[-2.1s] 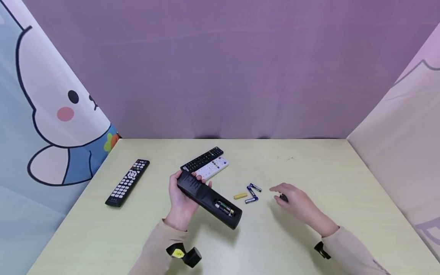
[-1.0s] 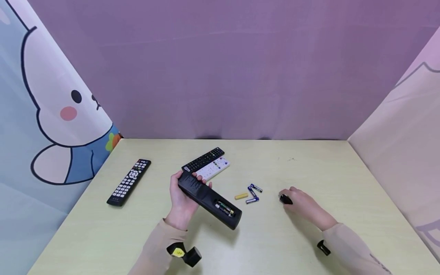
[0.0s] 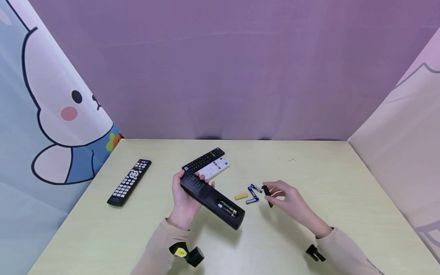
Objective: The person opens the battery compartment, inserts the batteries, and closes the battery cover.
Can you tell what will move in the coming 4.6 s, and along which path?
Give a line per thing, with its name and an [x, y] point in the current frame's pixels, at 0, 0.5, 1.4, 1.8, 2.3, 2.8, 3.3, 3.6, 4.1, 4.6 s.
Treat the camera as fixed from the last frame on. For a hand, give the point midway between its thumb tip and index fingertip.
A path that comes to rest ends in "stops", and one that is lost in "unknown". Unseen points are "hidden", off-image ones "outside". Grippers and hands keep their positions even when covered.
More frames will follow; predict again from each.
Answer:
black remote with white buttons: [212, 199] [216, 200] [217, 200] [217, 200] [220, 201] [218, 197] [218, 198] [219, 197] [222, 195] [211, 192]
black battery cover: [267, 196] [254, 199] [239, 202] [237, 206] [237, 209] [235, 210] [235, 211] [236, 211] [240, 209] [225, 209]
left hand: [189, 173] [192, 172] [195, 172] [196, 172] [199, 171] [197, 170] [197, 171] [198, 170] [209, 174] [202, 174]
right hand: [264, 191] [251, 193] [235, 202] [232, 204] [228, 207] [225, 213] [227, 213] [228, 212] [232, 208] [232, 213]

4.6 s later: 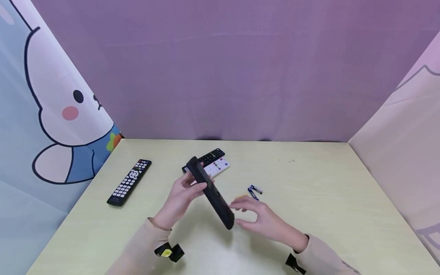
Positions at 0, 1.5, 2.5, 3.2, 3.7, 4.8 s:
black remote with white buttons: [210, 192] [152, 179] [155, 182] [152, 183] stops
white remote: [213, 170] [213, 170] [213, 170] [213, 170] [213, 170] [205, 177]
left hand: [202, 175] [159, 167] [161, 171] [171, 159] [200, 165] [206, 177]
right hand: [231, 214] [270, 204] stops

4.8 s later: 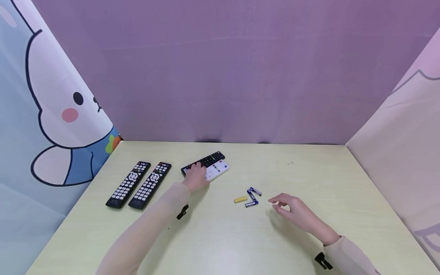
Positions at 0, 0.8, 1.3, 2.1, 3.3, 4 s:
white remote: [208, 176] [209, 179] [214, 168] [209, 170] [220, 187] [223, 184]
white battery cover: hidden hidden hidden [224, 185] [241, 198] [242, 197]
left hand: [205, 179] [208, 181] [212, 168] [209, 170] [223, 189] [198, 158]
right hand: [271, 205] [271, 204] [271, 205] [269, 204] [245, 203] [244, 203]

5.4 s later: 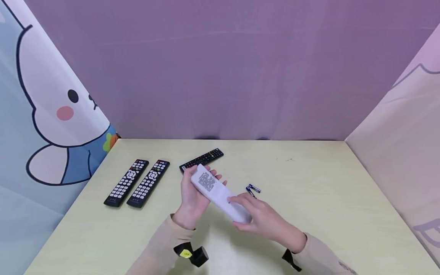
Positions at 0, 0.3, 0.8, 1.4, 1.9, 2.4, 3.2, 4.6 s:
white remote: [221, 195] [220, 196] [220, 196] [216, 199] [214, 198] [209, 197] [202, 196] [199, 197]
white battery cover: [238, 211] [237, 213] [238, 213] [241, 209] [238, 204] [253, 193] [276, 196] hidden
left hand: [202, 167] [202, 170] [203, 171] [197, 169] [194, 169] [187, 169] [178, 169] [176, 170]
right hand: [230, 212] [229, 215] [231, 216] [235, 208] [240, 206] [254, 193] [271, 195] [266, 197]

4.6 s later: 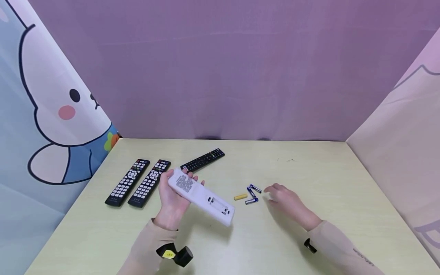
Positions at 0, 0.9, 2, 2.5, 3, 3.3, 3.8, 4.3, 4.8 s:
white remote: [201, 197] [202, 197] [202, 198] [204, 197] [207, 196] [210, 196] stops
blue and silver battery: [251, 201] [252, 201] [249, 199] [248, 197] [244, 196] [235, 201] [231, 202] [230, 203] [229, 206]
left hand: [178, 170] [178, 169] [179, 170] [180, 170] [182, 169] [186, 169] stops
right hand: [267, 197] [252, 202] [249, 202] [247, 196] [241, 192] [232, 196] [228, 200] [226, 204] [223, 211]

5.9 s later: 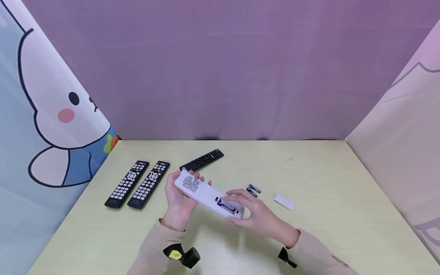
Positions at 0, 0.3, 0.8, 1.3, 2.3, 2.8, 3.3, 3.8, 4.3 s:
blue and silver battery: [255, 188] [255, 188] [254, 188] [253, 188] [253, 187] [252, 187] [246, 189] [246, 195] [240, 200]
right hand: [225, 210] [236, 198] [247, 193] [251, 193] [253, 195] [253, 189] [249, 187] [245, 188] [238, 194]

